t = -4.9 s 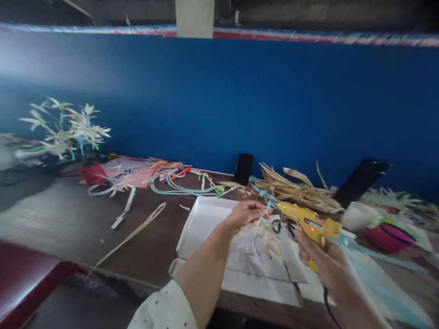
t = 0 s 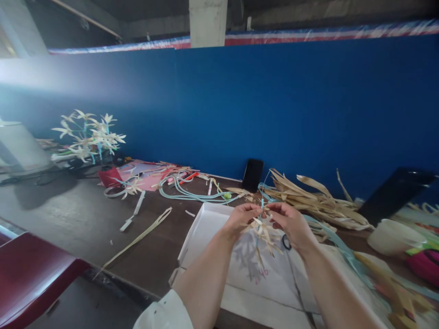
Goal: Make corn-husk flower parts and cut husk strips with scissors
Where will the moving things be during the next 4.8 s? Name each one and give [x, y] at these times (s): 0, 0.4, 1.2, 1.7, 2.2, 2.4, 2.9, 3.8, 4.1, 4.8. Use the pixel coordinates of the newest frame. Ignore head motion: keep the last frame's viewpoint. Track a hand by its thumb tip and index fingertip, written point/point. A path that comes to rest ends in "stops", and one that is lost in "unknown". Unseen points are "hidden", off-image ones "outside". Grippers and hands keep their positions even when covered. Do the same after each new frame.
corn-husk flower sprig with blue stem: [262, 228] [263, 227] [265, 231] [267, 234] [269, 235] [268, 233] [268, 233] [267, 236] stops
left hand: [262, 210]/[261, 212] [263, 209]/[262, 212] [267, 213]/[267, 216] [269, 216]/[268, 218] [273, 217]/[270, 222] [271, 217]/[269, 220] [270, 216]/[268, 219] [272, 219]/[269, 221] stops
right hand: [267, 210]/[267, 207] [271, 209]/[268, 209] [275, 211]/[278, 211] [274, 208]/[276, 210] [272, 209]/[272, 206] [273, 209]/[271, 206] [274, 209]/[272, 205] [275, 210]/[271, 209] [274, 210]/[268, 209] [270, 210]/[270, 209]

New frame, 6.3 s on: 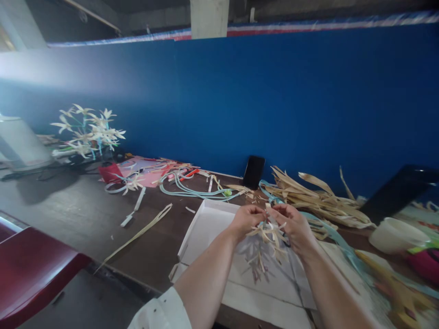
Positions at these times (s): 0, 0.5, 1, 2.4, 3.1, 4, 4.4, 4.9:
right hand: [269, 210]/[272, 209] [272, 208]/[271, 211] [275, 208]/[273, 209] [276, 208]/[270, 206] [275, 208]/[274, 199] [291, 201]/[290, 199] [276, 208]/[275, 197] [275, 208]/[274, 197]

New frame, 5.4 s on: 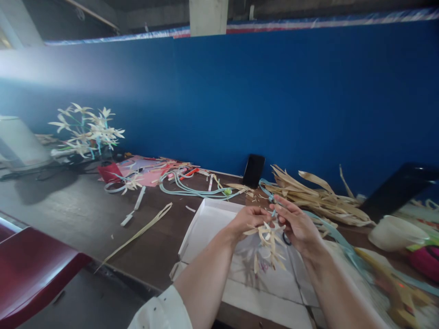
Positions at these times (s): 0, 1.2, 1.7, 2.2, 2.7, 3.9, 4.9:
corn-husk flower sprig with blue stem: [268, 236] [270, 233] [270, 233] [265, 233] [260, 226] [251, 189] [251, 188]
left hand: [276, 218]/[272, 219] [273, 216]/[270, 221] [274, 218]/[270, 221] [270, 214]/[266, 214] [267, 215]/[267, 216] [262, 202]/[260, 203] [261, 201]/[258, 205]
right hand: [275, 206]/[275, 196] [273, 207]/[267, 208] [271, 209]/[268, 212] [282, 202]/[280, 197] [276, 208]/[272, 204] [262, 213]/[260, 213] [259, 211]/[256, 218]

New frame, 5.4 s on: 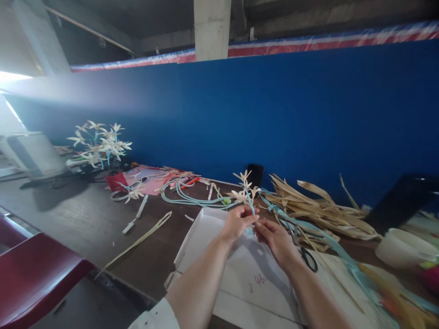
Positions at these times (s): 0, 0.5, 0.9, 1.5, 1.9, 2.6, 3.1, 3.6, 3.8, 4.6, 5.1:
corn-husk flower sprig with blue stem: [248, 196] [253, 193] [255, 192] [258, 192] [260, 192] [260, 195] [258, 196] [254, 196] [254, 196] [257, 199] [257, 200]
left hand: [260, 216]/[257, 212] [261, 216]/[253, 203] [260, 213]/[258, 217] [260, 212]/[262, 212] [253, 205]/[253, 204] [261, 214]/[262, 216] [254, 206]/[254, 204] [253, 205]/[249, 206] [254, 206]/[249, 208] [257, 208]/[253, 211] [257, 210]/[254, 212]
right hand: [255, 221]/[253, 227] [259, 220]/[255, 221] [260, 220]/[254, 217] [262, 218]/[260, 221] [262, 219]/[262, 219] [260, 219]/[259, 224] [260, 219]/[260, 225] [257, 221]/[257, 228] [257, 221]/[256, 226] [258, 223]/[258, 221] [259, 222]/[258, 220]

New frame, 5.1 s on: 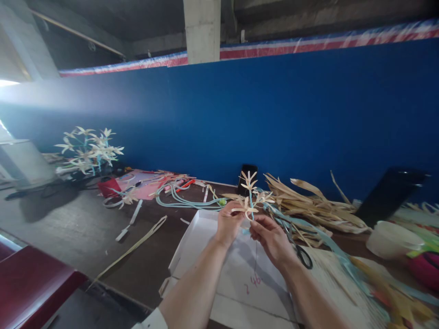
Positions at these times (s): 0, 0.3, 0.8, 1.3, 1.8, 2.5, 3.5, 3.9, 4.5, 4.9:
corn-husk flower sprig with blue stem: [250, 200] [251, 200] [255, 197] [251, 197] [248, 195] [261, 202] [255, 203] [253, 203] [249, 201] [244, 198]
left hand: [251, 210]/[248, 212] [249, 212]/[249, 212] [252, 210]/[248, 206] [253, 213]/[254, 215] [252, 211]/[251, 214] [263, 222]/[260, 224] [258, 214]/[252, 220] [256, 213]/[252, 218] [255, 212]/[250, 216] [247, 207]/[246, 211]
right hand: [253, 222]/[252, 220] [253, 222]/[253, 220] [254, 218]/[253, 216] [253, 220]/[252, 221] [259, 215]/[256, 217] [267, 214]/[267, 213] [261, 216]/[260, 216] [260, 217]/[260, 213] [258, 217]/[258, 214] [256, 217]/[252, 218]

